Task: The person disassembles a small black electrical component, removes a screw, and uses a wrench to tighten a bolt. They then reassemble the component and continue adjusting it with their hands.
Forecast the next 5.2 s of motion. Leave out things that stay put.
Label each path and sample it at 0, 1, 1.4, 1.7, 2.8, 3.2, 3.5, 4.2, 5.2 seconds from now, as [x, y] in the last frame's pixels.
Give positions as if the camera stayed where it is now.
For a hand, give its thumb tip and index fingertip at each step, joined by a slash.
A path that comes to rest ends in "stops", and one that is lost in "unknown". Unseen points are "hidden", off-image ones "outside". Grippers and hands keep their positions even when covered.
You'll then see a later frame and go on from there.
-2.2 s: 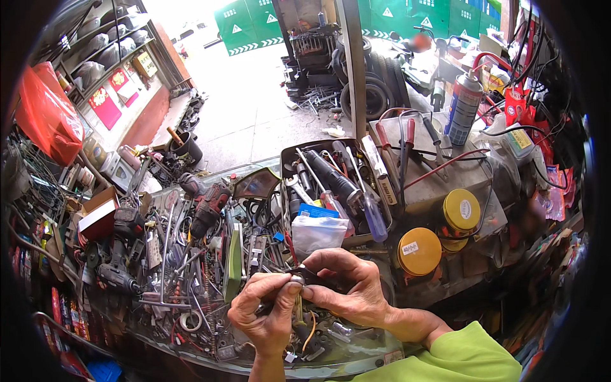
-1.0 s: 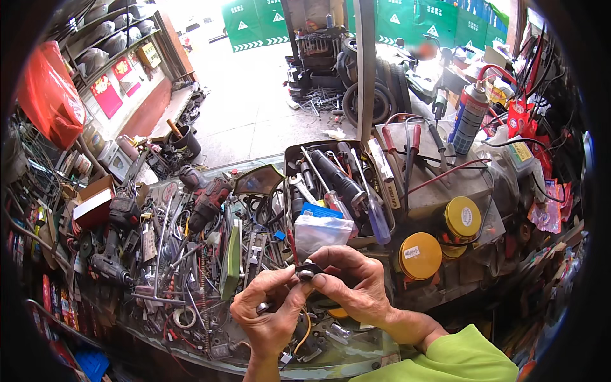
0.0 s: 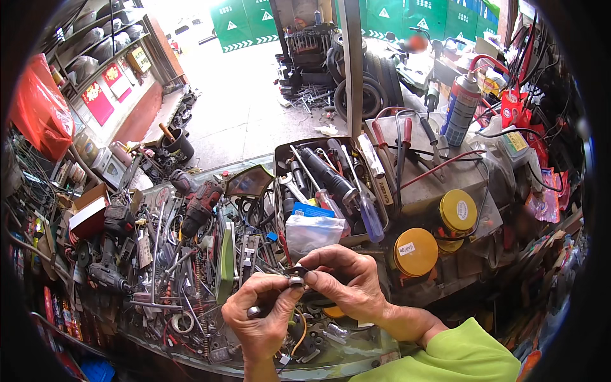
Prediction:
black horn with mounting bracket and wires: [307, 273] [301, 280] [306, 278] [305, 282] [311, 293] [311, 295] [308, 296] [311, 282] [254, 329]
silver L-shaped socket wrench: [256, 312] [252, 314] [263, 318] [262, 324] [253, 324] [252, 325] [248, 322] hidden [227, 289]
small silver nut: [296, 281] [291, 277] [304, 285] [306, 291] [299, 289] [298, 287] [296, 288] [302, 286] hidden
left hand: [299, 286]/[286, 282] [295, 284]/[280, 280] [306, 290]/[293, 282] [309, 296]/[294, 285] [300, 297]/[287, 287] [295, 298]/[288, 293] [292, 299]/[282, 292] [306, 287]/[294, 263] [214, 294]/[219, 268]
right hand: [308, 279]/[301, 262] [306, 277]/[293, 262] [317, 286]/[302, 260] [319, 289]/[300, 268] [308, 275]/[296, 267] [306, 277]/[295, 270] [305, 287]/[294, 271] [304, 296]/[307, 263] [275, 321]/[253, 314]

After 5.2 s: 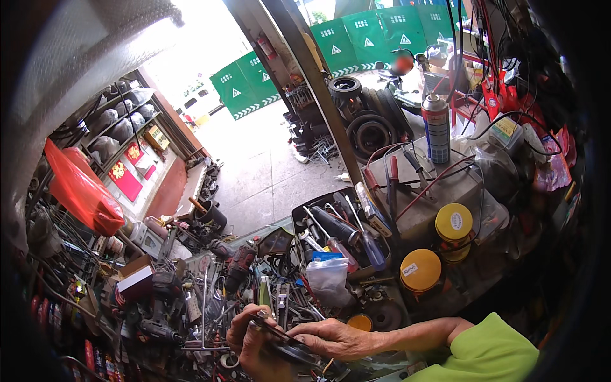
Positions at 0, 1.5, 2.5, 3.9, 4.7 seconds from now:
black horn with mounting bracket and wires: [284, 346] [317, 330] [313, 312] [296, 315] [302, 307]
silver L-shaped socket wrench: [262, 316] [346, 300] [345, 294] [341, 298] [355, 296]
small silver nut: hidden hidden [318, 308] [300, 311] [307, 301]
left hand: [252, 320]/[255, 302] [308, 318]/[308, 309] [320, 313]/[304, 300] [298, 312]/[293, 302] [305, 303]/[304, 295]
right hand: [301, 339]/[286, 338] [324, 312]/[311, 308] [325, 306]/[307, 294] [331, 303]/[317, 293] [349, 306]/[331, 297]

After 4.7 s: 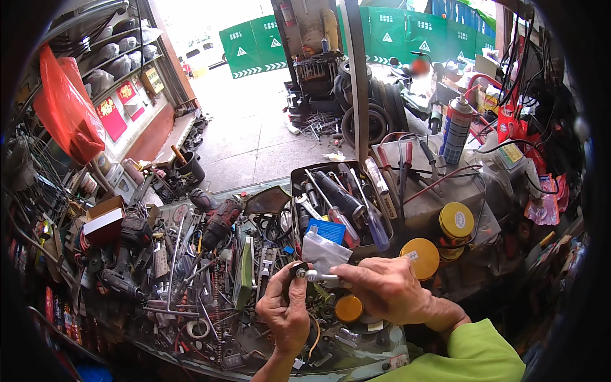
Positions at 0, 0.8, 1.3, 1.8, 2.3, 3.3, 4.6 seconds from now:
black horn with mounting bracket and wires: [294, 279] [309, 289] [301, 287] [299, 284] [313, 288] [311, 283] [308, 281]
silver L-shaped socket wrench: [361, 273] [360, 272] [347, 286] [346, 309] [361, 273] [347, 293] [342, 300]
left hand: [299, 275]/[298, 265] [312, 286]/[308, 272] [304, 284]/[299, 271] [299, 281]/[298, 270] [316, 287]/[316, 274] [318, 283]/[311, 272] [314, 280]/[310, 271]
right hand: [351, 284]/[337, 272] [354, 281]/[347, 267] [339, 290]/[338, 283] [332, 311]/[330, 312] [351, 285]/[370, 273] [326, 297]/[332, 280] [338, 305]/[339, 302]

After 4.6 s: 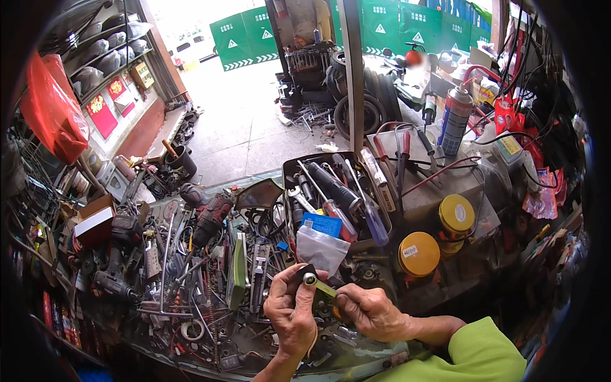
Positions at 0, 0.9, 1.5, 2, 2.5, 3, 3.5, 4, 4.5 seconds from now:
black horn with mounting bracket and wires: [305, 279] [319, 291] [325, 297] [323, 291] [318, 290] [306, 306] [294, 303] [288, 302] [307, 306]
silver L-shaped socket wrench: [340, 298] [373, 275] [373, 276] [351, 304] [364, 292] [353, 293] [337, 301] [338, 316] [350, 292]
left hand: [310, 278]/[306, 269] [327, 290]/[324, 277] [335, 293]/[331, 280] [328, 291]/[323, 278] [325, 286]/[320, 272] [316, 305]/[312, 292] [304, 300]/[299, 289] [297, 301]/[290, 289] [312, 306]/[310, 295]
right hand: [337, 303]/[337, 300] [375, 280]/[382, 266] [374, 282]/[378, 265] [346, 307]/[341, 309] [363, 300]/[365, 293] [358, 300]/[360, 286] [335, 307]/[339, 301] [335, 321]/[337, 312] [353, 297]/[360, 284]

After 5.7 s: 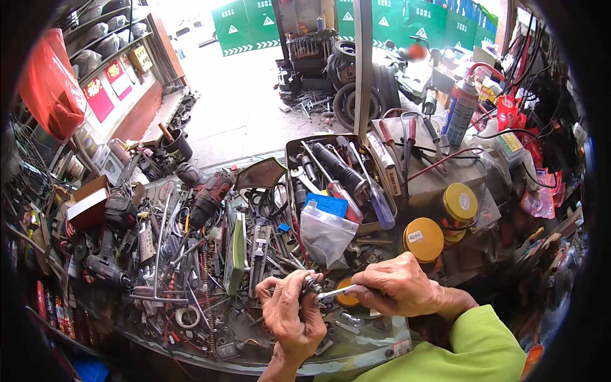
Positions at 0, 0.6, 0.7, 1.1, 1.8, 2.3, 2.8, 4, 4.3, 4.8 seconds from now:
black horn with mounting bracket and wires: [305, 290] [308, 291] [306, 289] [299, 297] [319, 297] [369, 276] [347, 273] [325, 260] [353, 257] [354, 257]
silver L-shaped socket wrench: [351, 288] [351, 280] [348, 281] [327, 312] [364, 281] [378, 295] [390, 277] [374, 295] [390, 262] [383, 265]
small silver nut: [317, 287] hidden hidden hidden hidden hidden hidden [339, 258] [342, 254] [346, 249]
left hand: [311, 287]/[305, 272] [318, 288]/[311, 276] [315, 287]/[309, 274] [308, 293]/[303, 280] [325, 287]/[333, 274] [368, 272]/[380, 247] [346, 272]/[355, 252] [345, 253]/[347, 230] [348, 256]/[358, 237] [349, 259]/[358, 237]
right hand: [352, 297]/[357, 287] [354, 285]/[357, 276] [348, 287]/[348, 281] [334, 319]/[330, 333] [368, 287]/[372, 274] [372, 297]/[354, 305] [385, 285]/[384, 273] [373, 293]/[366, 292] [382, 272]/[389, 265] [381, 270]/[371, 271]

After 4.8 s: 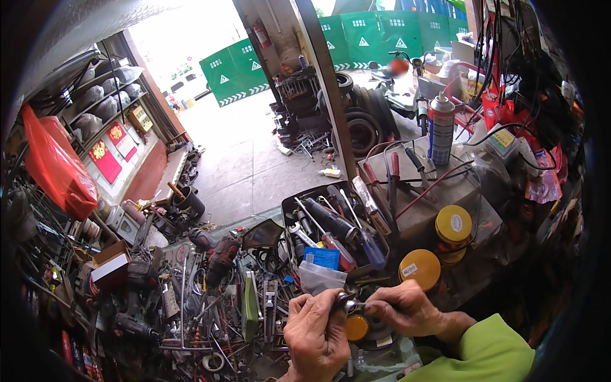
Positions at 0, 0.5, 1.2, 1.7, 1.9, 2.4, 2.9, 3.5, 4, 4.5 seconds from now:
black horn with mounting bracket and wires: [338, 306] [322, 297] [335, 300] [314, 296] [313, 299] [319, 290] [322, 310] [317, 306] [334, 313] [351, 314]
silver L-shaped socket wrench: [370, 307] [372, 326] [375, 297] [371, 303] [370, 307] [376, 302] [403, 278] [391, 273] [419, 243] [364, 252]
flat silver wrench: hidden hidden hidden [344, 309] [338, 301] [346, 296] [354, 288] [348, 293] [372, 276] [356, 275]
small silver nut: [328, 300] [333, 295] [323, 295] [315, 294] [303, 287] [308, 279] [313, 287] [309, 291] [336, 300] [354, 306]
left hand: [335, 307]/[338, 289] [330, 298]/[326, 282] [337, 298]/[340, 283] [323, 295]/[319, 282] [309, 289]/[309, 278] [313, 281]/[332, 275] [310, 292]/[325, 281] [314, 292]/[314, 281] [337, 303]/[340, 288] [357, 308]/[362, 291]
right hand: [367, 312]/[362, 312] [370, 327]/[360, 332] [369, 307]/[376, 295] [352, 320]/[358, 299] [351, 321]/[352, 301] [356, 313]/[353, 298] [381, 298]/[375, 287] [374, 293]/[365, 291] [402, 250]/[396, 260] [352, 265]/[351, 271]

